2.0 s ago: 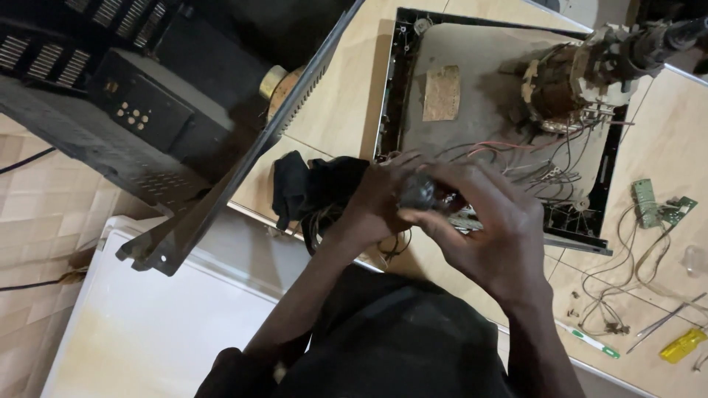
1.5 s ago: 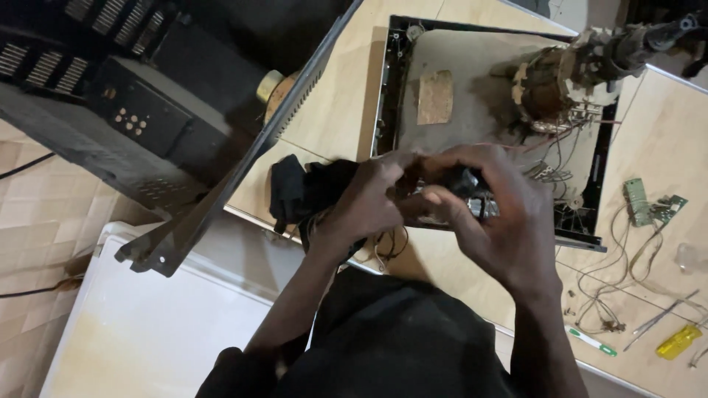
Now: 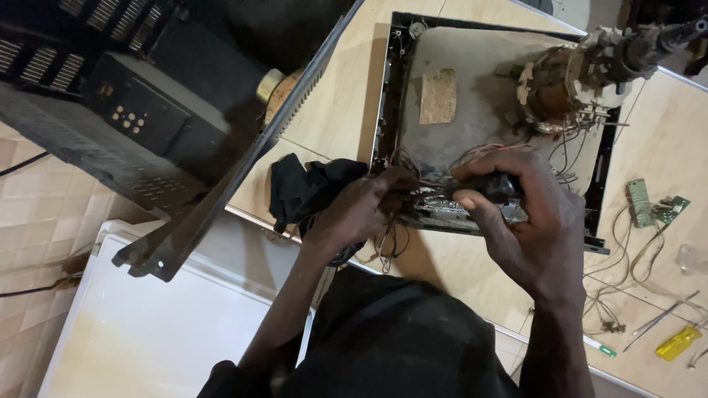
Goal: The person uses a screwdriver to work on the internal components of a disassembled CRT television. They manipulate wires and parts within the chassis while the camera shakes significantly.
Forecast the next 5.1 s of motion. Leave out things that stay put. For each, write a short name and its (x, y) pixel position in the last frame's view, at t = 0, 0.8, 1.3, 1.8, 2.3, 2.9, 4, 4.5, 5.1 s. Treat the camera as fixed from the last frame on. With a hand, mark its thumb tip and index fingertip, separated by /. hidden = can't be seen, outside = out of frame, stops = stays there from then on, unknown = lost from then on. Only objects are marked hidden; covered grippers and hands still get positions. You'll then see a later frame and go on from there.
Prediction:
long screwdriver with black and yellow handle: (470, 186) (473, 196) (479, 197) (503, 196) (493, 192) (545, 201) (703, 336) outside outside
left hand: (390, 215)/(417, 181) (405, 200)/(417, 196) (379, 209)/(410, 206) (374, 211)/(389, 217) (375, 210)/(404, 201) (398, 195)/(403, 192) (485, 273)/(460, 275) (571, 298)/(571, 296) (491, 323)/(511, 305)
right hand: (455, 189)/(471, 169) (463, 203)/(482, 178) (471, 201)/(488, 179) (494, 199)/(513, 178) (487, 195)/(502, 175) (540, 204)/(548, 185) outside outside outside

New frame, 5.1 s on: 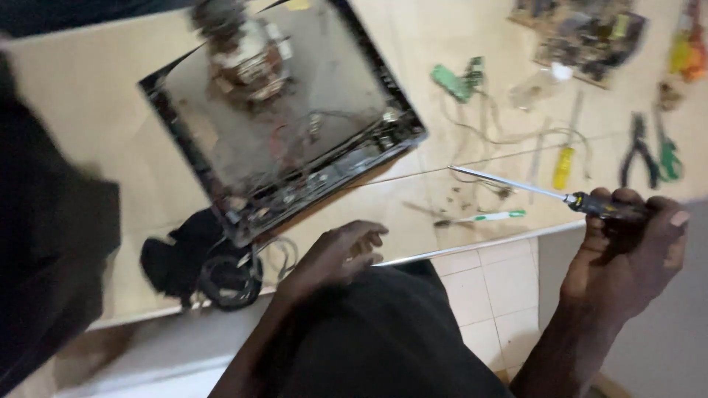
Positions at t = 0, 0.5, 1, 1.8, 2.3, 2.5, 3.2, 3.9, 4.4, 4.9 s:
long screwdriver with black and yellow handle: (573, 200) (258, 188) (178, 218) (168, 224) (170, 221) (164, 231) (158, 224) (134, 231) (136, 243) (136, 231)
left hand: (378, 260)/(388, 234) (223, 238)/(220, 223) (251, 230)/(242, 226) (234, 229)/(225, 225) (226, 234)/(227, 228) (232, 230)/(226, 229) (232, 228)/(232, 221) (234, 232)/(222, 226) (227, 230)/(228, 227) (230, 235)/(231, 225)
right hand: (683, 216)/(649, 204) (273, 166)/(293, 150) (174, 219)/(188, 190) (158, 234)/(162, 210) (161, 230)/(162, 207) (157, 244)/(155, 221) (149, 232)/(155, 208) (128, 249)/(123, 226) (154, 240)/(104, 247) (144, 241)/(119, 209)

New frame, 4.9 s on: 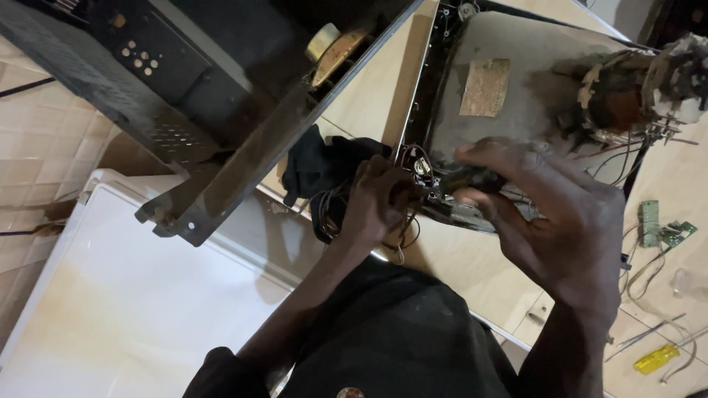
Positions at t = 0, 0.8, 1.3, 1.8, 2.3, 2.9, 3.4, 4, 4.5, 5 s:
long screwdriver with black and yellow handle: (462, 180) (467, 176) (465, 179) (459, 189) (484, 189) (459, 199) (465, 188) (459, 192) (458, 186) (469, 184)
left hand: (401, 191)/(410, 185) (405, 194)/(413, 185) (406, 190)/(413, 184) (405, 190)/(415, 180) (418, 195)/(426, 178) (436, 202)/(445, 173) (432, 184)/(463, 161) (426, 191)/(451, 160) (429, 185)/(463, 158) (442, 189)/(474, 156)
right hand: (459, 194)/(469, 150) (463, 185)/(475, 146) (463, 186)/(472, 153) (451, 201)/(448, 164) (485, 197)/(459, 172) (440, 238)/(453, 178) (480, 219)/(483, 176) (464, 225)/(467, 175) (470, 212)/(466, 172) (485, 217)/(482, 173)

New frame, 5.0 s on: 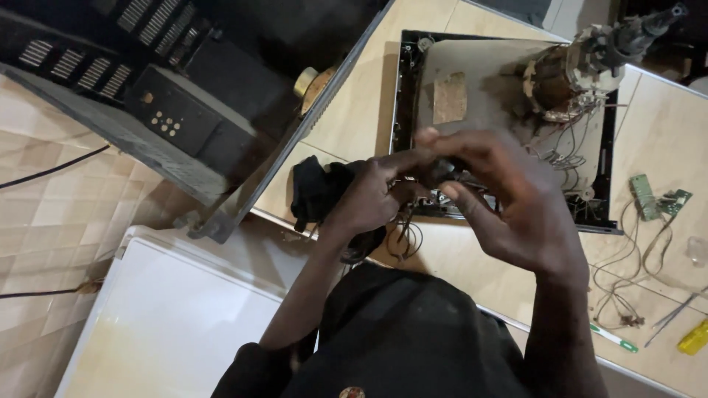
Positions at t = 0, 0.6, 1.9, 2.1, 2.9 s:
long screwdriver with black and yellow handle: (436, 171) (428, 165) (438, 174) (440, 155) (449, 155)
left hand: (422, 186)/(441, 152) (439, 180)/(415, 163) (417, 186)/(429, 167) (428, 181)/(419, 171) (394, 197)/(398, 177)
right hand: (443, 186)/(434, 153) (417, 191)/(422, 152) (457, 190)/(420, 163) (425, 180)/(425, 167) (437, 165)/(439, 135)

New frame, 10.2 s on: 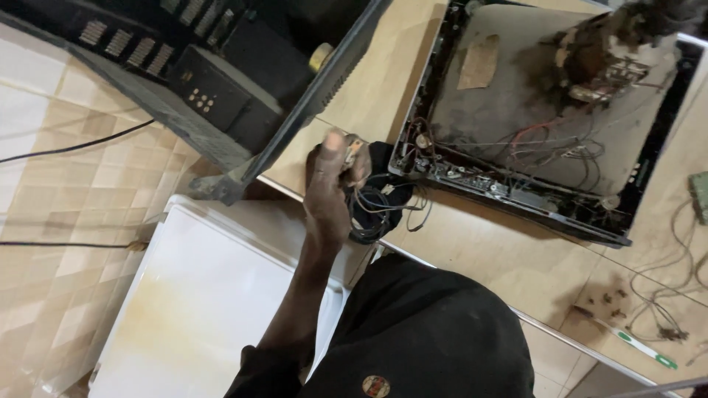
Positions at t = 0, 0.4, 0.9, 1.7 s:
small switch with attached wires: (351, 151) (333, 165) (352, 160) (366, 154)
left hand: (345, 139)/(358, 182) (323, 153)/(334, 180) (330, 144)/(360, 182) (372, 159)/(362, 178)

